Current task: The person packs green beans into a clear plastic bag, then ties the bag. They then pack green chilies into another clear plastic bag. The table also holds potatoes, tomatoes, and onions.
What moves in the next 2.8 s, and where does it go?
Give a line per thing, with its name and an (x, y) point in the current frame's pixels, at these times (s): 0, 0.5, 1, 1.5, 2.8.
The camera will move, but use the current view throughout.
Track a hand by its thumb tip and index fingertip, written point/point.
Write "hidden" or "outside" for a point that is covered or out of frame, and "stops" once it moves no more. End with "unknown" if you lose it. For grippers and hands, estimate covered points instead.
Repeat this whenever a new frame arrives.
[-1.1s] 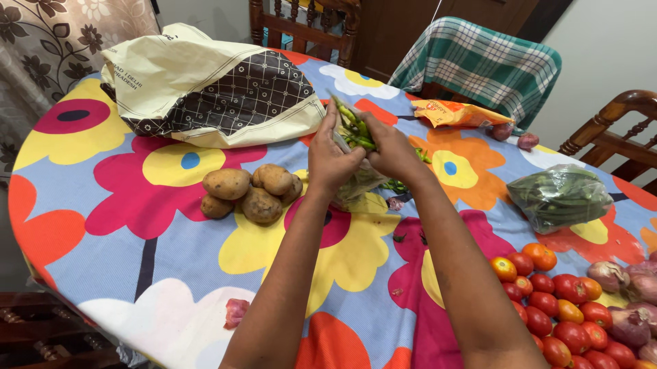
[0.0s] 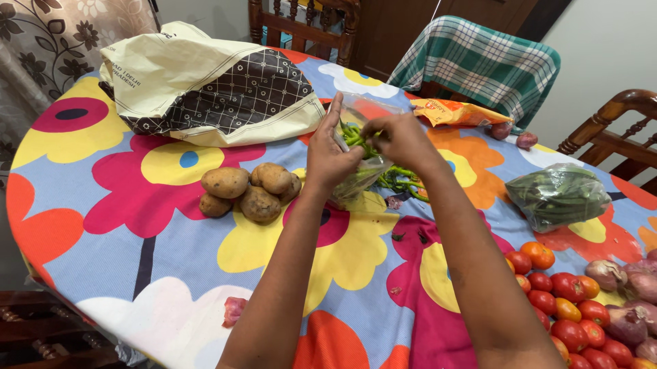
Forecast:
bunch of loose green chilies: (402, 181) (406, 179) (408, 169) (419, 164) (435, 167)
right hand: (373, 143)/(361, 134) (416, 181)/(420, 178) (381, 171)/(385, 144) (398, 188)/(394, 169) (434, 163)/(453, 142)

